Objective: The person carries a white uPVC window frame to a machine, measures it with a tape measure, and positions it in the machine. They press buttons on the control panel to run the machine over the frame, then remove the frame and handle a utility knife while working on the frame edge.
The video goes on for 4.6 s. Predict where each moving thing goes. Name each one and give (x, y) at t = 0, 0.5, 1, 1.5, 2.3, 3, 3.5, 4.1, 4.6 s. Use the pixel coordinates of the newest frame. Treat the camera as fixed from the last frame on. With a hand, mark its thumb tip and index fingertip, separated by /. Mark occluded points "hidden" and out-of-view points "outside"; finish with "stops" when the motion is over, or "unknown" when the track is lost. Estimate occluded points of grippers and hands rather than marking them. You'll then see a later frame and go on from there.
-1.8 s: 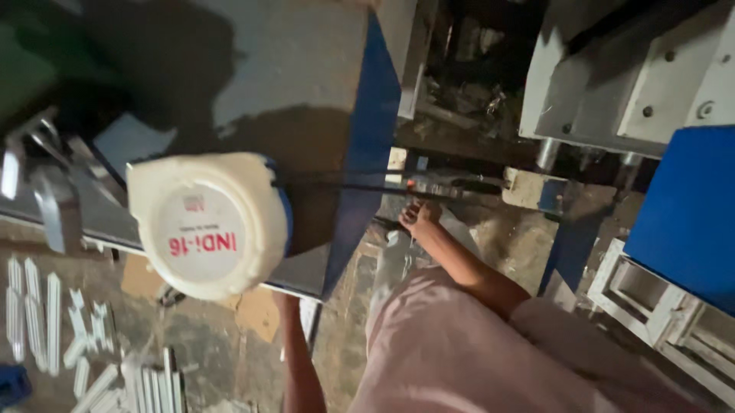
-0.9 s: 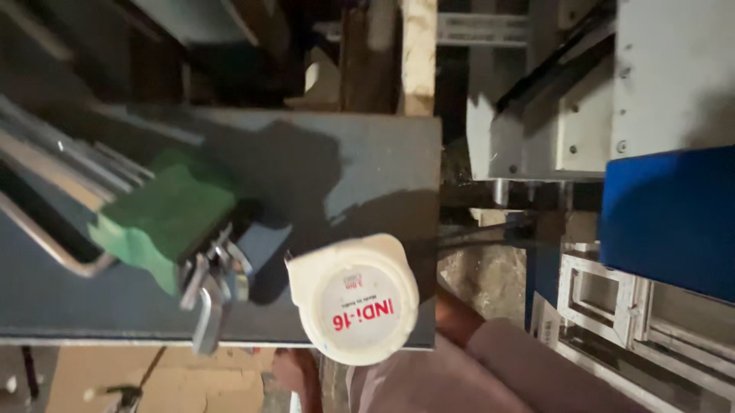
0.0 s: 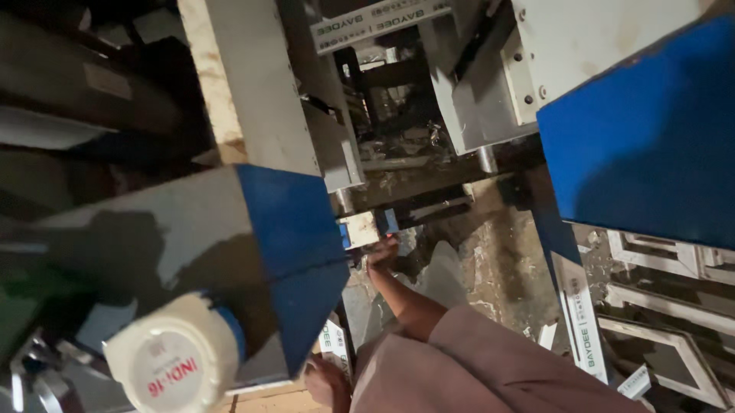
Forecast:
white mitred uPVC profile: (333, 342) (323, 334) (329, 336) (345, 348) (345, 366) (343, 372) (338, 358) (468, 352) (488, 384)
left hand: (305, 353)/(324, 359) (298, 347)/(316, 354) (303, 339)/(321, 345) (316, 332)/(331, 337) (334, 375)/(338, 361) (336, 369)/(336, 361) (347, 398)/(316, 383) (424, 375)/(473, 378) outside
right hand: (395, 218)/(380, 226) (395, 232)/(393, 238) (589, 219)/(696, 214) outside (407, 314)/(401, 297) (356, 349)/(323, 341) (357, 325)/(333, 323) (494, 325)/(478, 277) (544, 334)/(539, 299)

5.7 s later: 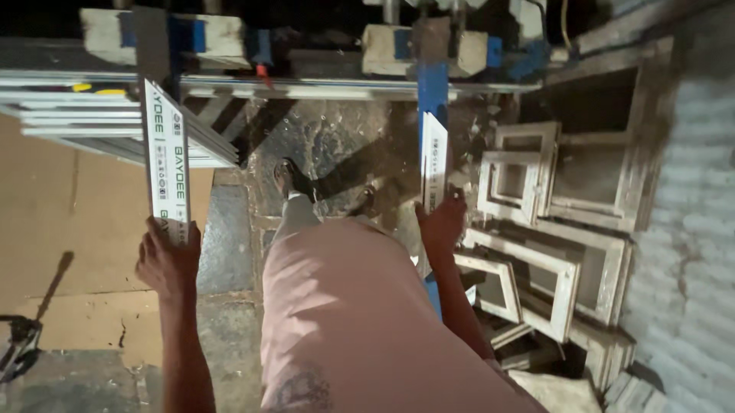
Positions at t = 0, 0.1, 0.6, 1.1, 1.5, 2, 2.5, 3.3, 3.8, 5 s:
white mitred uPVC profile: (169, 166) (169, 166) (126, 163) (118, 161) (123, 162) (131, 182) (153, 180) (154, 163) (163, 165) (438, 183)
white mitred uPVC profile: (434, 166) (434, 165) (437, 141) (438, 164) stops
left hand: (189, 221)/(149, 218) (188, 223)/(151, 222) (163, 230)/(125, 231) (164, 228)/(118, 225) (168, 223)/(118, 226) (95, 182)/(141, 181) (109, 106)/(162, 145) (174, 125)/(184, 132) (159, 125)/(167, 124) (120, 145)/(139, 179)
right hand: (419, 203)/(456, 187) (421, 205)/(448, 189) (422, 173)/(445, 165) (445, 227)/(457, 207) (441, 232)/(452, 208) (480, 164)/(483, 159) (265, 203)/(261, 195) (221, 115)/(231, 131) (166, 148)/(137, 143) (415, 236)/(438, 239)

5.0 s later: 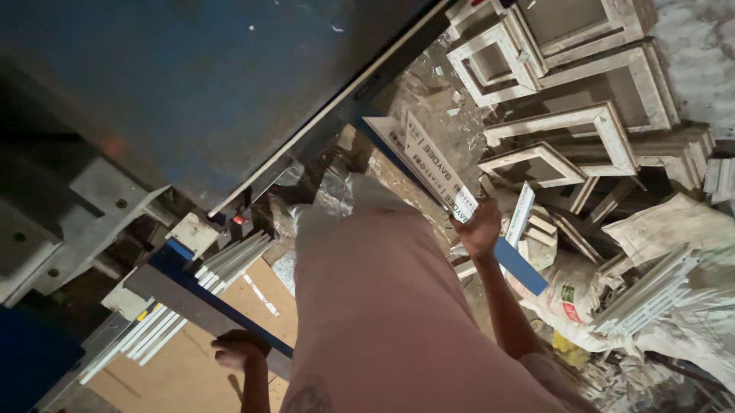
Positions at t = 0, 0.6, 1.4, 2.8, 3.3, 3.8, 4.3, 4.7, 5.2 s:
white mitred uPVC profile: (436, 166) (436, 171) hidden (367, 136) stops
small red-handled locking lever: (239, 219) (239, 219) (227, 211) (218, 223) (221, 219) (217, 218) (216, 222) (218, 219) (226, 218)
left hand: (202, 335)/(231, 337) (208, 341)/(238, 333) (197, 320)/(214, 321) (195, 334)/(222, 332) (205, 323)/(216, 324) (193, 323)/(197, 325) (185, 331)/(198, 330) (185, 331)/(197, 332) (198, 326)/(218, 328)
right hand: (450, 216)/(471, 206) (441, 196)/(458, 171) (193, 203)/(202, 220) (200, 207)/(198, 221) (208, 203)/(202, 219) (202, 205)/(192, 224) (189, 219)/(183, 225) (191, 218)/(190, 225) (199, 210)/(205, 214)

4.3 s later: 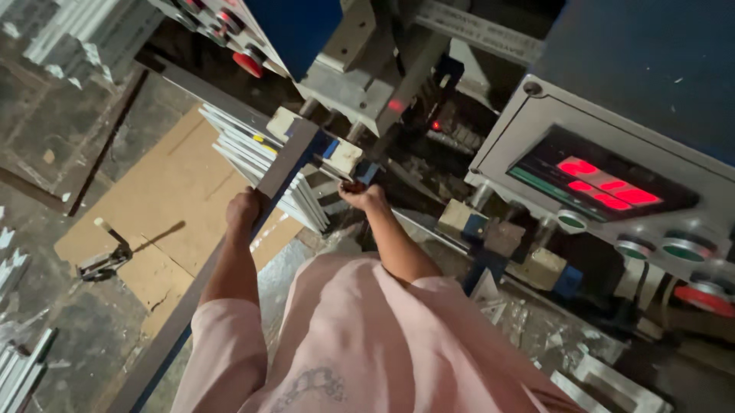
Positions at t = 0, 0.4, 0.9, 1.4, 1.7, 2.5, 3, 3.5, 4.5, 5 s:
white mitred uPVC profile: (487, 293) (487, 293) (487, 293) (487, 293) (461, 351) (334, 296) (325, 183) (329, 98) (304, 99) (305, 114)
left hand: (256, 178)/(254, 189) (257, 178)/(253, 188) (256, 189)/(252, 206) (260, 197)/(253, 212) (263, 193)/(257, 204) (315, 313)/(333, 292) (306, 245)/(291, 206) (332, 107)/(317, 111) (304, 118)/(301, 108) (314, 128)/(307, 135)
right hand: (353, 167)/(349, 164) (354, 169)/(350, 168) (361, 173)/(361, 178) (387, 251)/(394, 239) (437, 379)/(493, 400) (372, 358)/(393, 328) (362, 277)/(375, 252) (360, 286)/(374, 272) (220, 23)/(296, 11) (277, 92)/(345, 81)

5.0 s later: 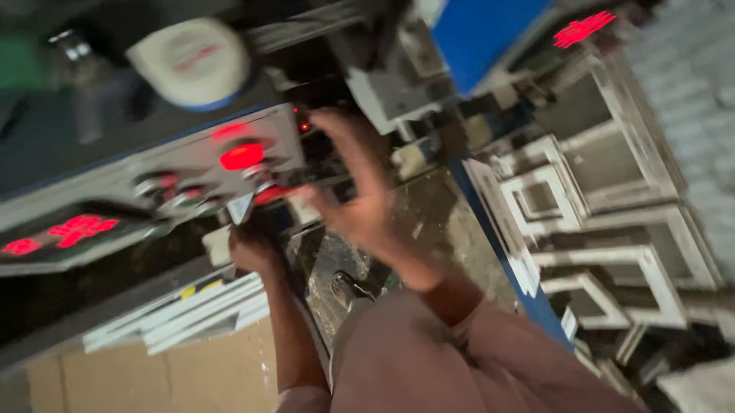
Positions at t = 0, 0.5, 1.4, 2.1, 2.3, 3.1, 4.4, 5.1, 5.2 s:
white mitred uPVC profile: (240, 208) hidden hidden (229, 191) (228, 191) (232, 176) (237, 194) stops
white mitred uPVC profile: (503, 224) (503, 224) (503, 224) (503, 224) (503, 224) (503, 224) (490, 206) (480, 211) (463, 216)
left hand: (248, 212)/(246, 224) (240, 220)/(243, 233) (238, 224)/(233, 225) (245, 207)/(235, 210) (247, 205)/(235, 210) (248, 207)/(245, 207) (236, 209)/(225, 206) (384, 261)/(368, 234) (436, 263)/(438, 242)
right hand: (316, 176)/(361, 116) (554, 67)/(626, 58) (619, 90)/(638, 79) (228, 186)/(231, 196) (228, 183)/(232, 192) (248, 220)/(250, 205) (495, 243)/(523, 222) (492, 255)/(502, 237) (488, 249)/(495, 224)

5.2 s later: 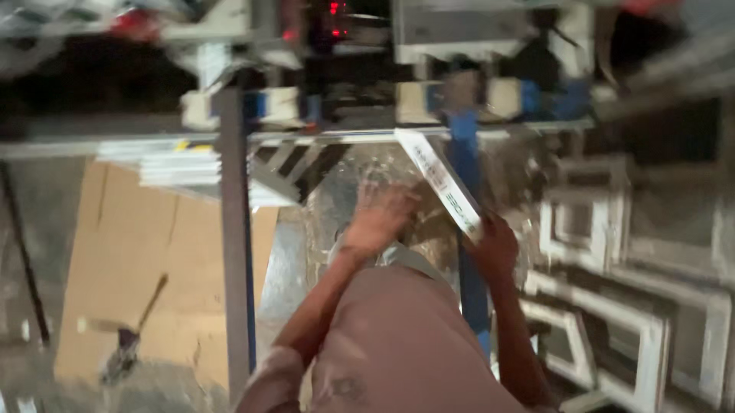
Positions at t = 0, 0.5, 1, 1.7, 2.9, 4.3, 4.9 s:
white mitred uPVC profile: (440, 184) (372, 170) (369, 189) (451, 112) (468, 31) (482, 51) (482, 50)
left hand: (399, 222)/(411, 203) (381, 205)/(371, 181) (371, 188)/(397, 204) (466, 144)/(468, 124) (423, 142)/(425, 139) (471, 14)/(457, 28) (465, 29)/(462, 29)
right hand: (461, 234)/(484, 212) (389, 186)/(390, 153) (411, 208)/(413, 163) (450, 189)/(489, 161) (464, 61)/(491, 33) (488, 77)/(503, 51) (491, 63)/(496, 49)

